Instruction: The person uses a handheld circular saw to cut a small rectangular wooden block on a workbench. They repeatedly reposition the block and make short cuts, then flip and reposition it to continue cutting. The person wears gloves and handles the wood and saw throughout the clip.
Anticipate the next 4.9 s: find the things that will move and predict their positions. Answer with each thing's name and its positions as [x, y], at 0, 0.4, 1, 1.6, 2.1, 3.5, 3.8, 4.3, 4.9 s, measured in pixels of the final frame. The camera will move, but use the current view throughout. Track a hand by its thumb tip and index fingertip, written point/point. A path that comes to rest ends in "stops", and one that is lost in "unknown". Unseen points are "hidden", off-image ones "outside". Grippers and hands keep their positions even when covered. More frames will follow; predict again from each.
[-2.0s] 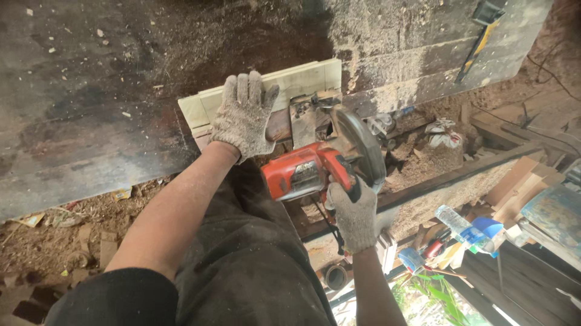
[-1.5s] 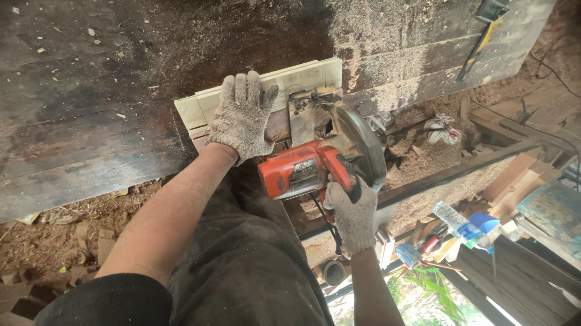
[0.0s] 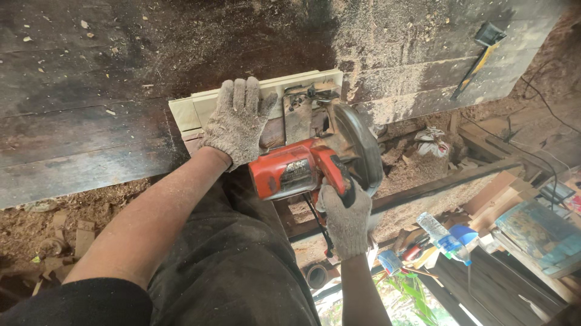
red circular saw: [321, 151] [323, 150] [323, 141] [322, 128] [325, 118] [421, 118] [424, 108] stops
pale yellow wooden block: [257, 96] [256, 101] [253, 99] [255, 100] [259, 98] [301, 103] [313, 102] [317, 106] [321, 100]
pinkish wooden block: [271, 131] [271, 133] [270, 131] [265, 129] [200, 142] [284, 131] [289, 130] [290, 132] [293, 128]
small pale wood offcut: hidden hidden hidden hidden hidden [341, 92] [341, 92] [341, 92] [354, 83]
left hand: [263, 147]/[269, 92] [260, 138]/[273, 94] [259, 131]/[271, 94] [263, 135]/[271, 99] [262, 138]/[271, 103] [275, 153]/[283, 91] [279, 157]/[285, 92] [284, 159]/[283, 94] [285, 158]/[286, 96]
right hand: [325, 188]/[326, 180] [326, 187]/[326, 177] [327, 177]/[324, 169] [326, 169]/[326, 163] [329, 159]/[330, 152] [408, 136]/[419, 131] [412, 130]/[424, 126] [337, 127]/[349, 120] [355, 95]/[352, 93]

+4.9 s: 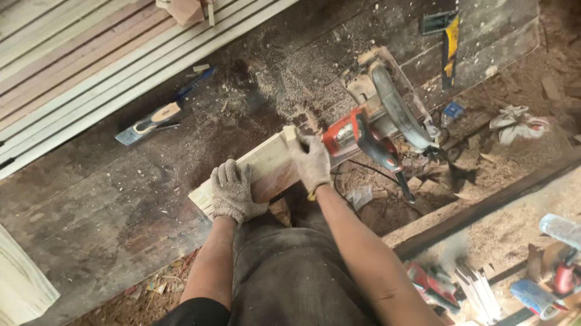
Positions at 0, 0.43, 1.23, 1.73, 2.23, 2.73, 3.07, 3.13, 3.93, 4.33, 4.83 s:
red circular saw: [374, 114] [374, 114] [374, 114] [374, 114] [374, 114] [374, 114] [374, 114] [374, 114] [374, 114] [365, 120] [360, 160]
pale yellow wooden block: [247, 166] [246, 175] [215, 183] [215, 183] [231, 209] [229, 222] [242, 208] [243, 208] [242, 212] [231, 219] [224, 213]
pinkish wooden block: [261, 186] [263, 192] [260, 199] [231, 180] [235, 180] [233, 194] [242, 185] [242, 186] [244, 187] [236, 191] [234, 187]
left hand: [264, 210]/[246, 167] [268, 214]/[248, 170] [212, 229]/[209, 222] [188, 223]/[184, 217] [179, 208]/[192, 212] [239, 213]/[212, 202] [256, 201]/[249, 177] [256, 200]/[249, 176] [256, 198]/[249, 175] [256, 215]/[233, 176] [235, 198]/[229, 180]
right hand: [289, 145]/[295, 142] [292, 92]/[295, 78] [307, 175]/[307, 167] [290, 155]/[285, 151] [284, 150]/[299, 147] [293, 182]/[297, 171] [291, 180]/[297, 168] [292, 179]/[298, 167] [350, 172]/[356, 157] [345, 153]/[357, 143] [354, 178]/[356, 170]

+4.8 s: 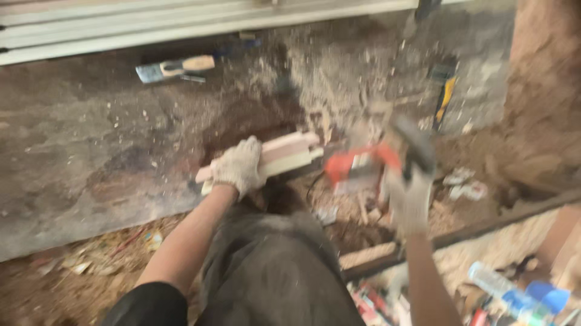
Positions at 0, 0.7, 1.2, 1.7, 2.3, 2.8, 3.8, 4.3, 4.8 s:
red circular saw: [381, 156] [300, 179] [296, 172] [297, 172] [292, 168] [290, 162] [281, 144] [333, 156] [390, 130]
pale yellow wooden block: [265, 169] [245, 165] [246, 164] [245, 166] [246, 166] [251, 169] [223, 182] [263, 165] [275, 167]
pinkish wooden block: [261, 154] [253, 156] [254, 157] [253, 159] [253, 159] [256, 162] [255, 166] [268, 154] [267, 154]
left hand: [260, 165]/[257, 146] [259, 171]/[258, 150] [259, 172]/[259, 151] [259, 173]/[259, 150] [261, 176]/[257, 151] [260, 166]/[262, 154] [266, 171]/[265, 158] [266, 171]/[264, 150] [267, 173]/[264, 149]
right hand: [393, 163]/[392, 158] [309, 201]/[308, 203] [306, 200]/[306, 198] [306, 202]/[307, 197] [304, 196]/[304, 196] [302, 190]/[303, 186] [293, 170]/[296, 167] [344, 189]/[348, 186] [367, 148]/[378, 140]

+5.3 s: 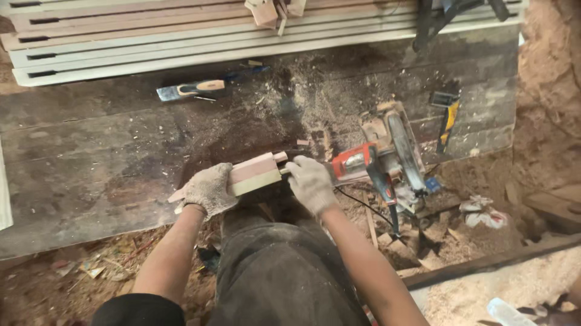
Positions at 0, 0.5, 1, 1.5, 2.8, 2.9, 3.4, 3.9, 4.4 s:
red circular saw: [381, 152] [381, 152] [381, 152] [381, 152] [381, 152] [381, 152] [365, 153] [370, 161] [289, 201]
pale yellow wooden block: [241, 187] [238, 199] [241, 202] [262, 147] [247, 168] [247, 165] [250, 165] [254, 171] [245, 166]
pinkish wooden block: [236, 173] [235, 185] [238, 187] [277, 144] [252, 181] [251, 177] [255, 177] [258, 184] [251, 180]
left hand: [234, 194]/[233, 178] [232, 204]/[230, 183] [231, 203]/[235, 184] [288, 166]/[245, 154] [252, 182]/[247, 164] [252, 185]/[247, 163] [257, 184]/[251, 166] [253, 194]/[254, 166] [247, 187]/[246, 163]
right hand: [292, 181]/[291, 172] [299, 146]/[303, 145] [253, 176]/[247, 147] [262, 193]/[270, 173] [289, 170]/[296, 167] [288, 169]/[294, 168] [355, 188]/[371, 172] [355, 175]/[365, 173] [302, 227]/[303, 221]

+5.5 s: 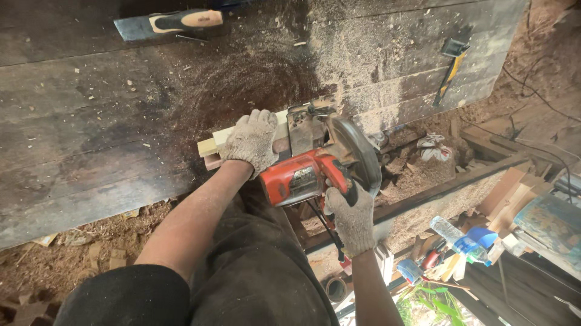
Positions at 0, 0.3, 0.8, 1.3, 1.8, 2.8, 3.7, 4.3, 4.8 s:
red circular saw: [323, 157] [322, 155] [322, 152] [322, 147] [320, 143] [311, 109] [424, 126] [437, 123] [437, 123]
pale yellow wooden block: [265, 128] [265, 128] [264, 131] [264, 134] [265, 133] [226, 141] [285, 136] [281, 139] [260, 145]
pinkish wooden block: [275, 146] [275, 147] [277, 147] [277, 149] [279, 148] [217, 163] [289, 153] [288, 154] [268, 163]
left hand: [274, 152]/[271, 123] [274, 153]/[270, 122] [274, 153]/[271, 124] [270, 137]/[271, 122] [271, 139]/[272, 123] [271, 144]/[271, 128] [284, 157]/[283, 132] [280, 163]/[279, 132] [261, 177]/[256, 146]
right hand: [331, 192]/[328, 184] [330, 190]/[328, 182] [331, 187]/[330, 179] [332, 184]/[331, 177] [332, 180]/[330, 175] [317, 136]/[317, 129] [396, 140]/[407, 132] [335, 135]/[337, 115] [352, 57]/[349, 35]

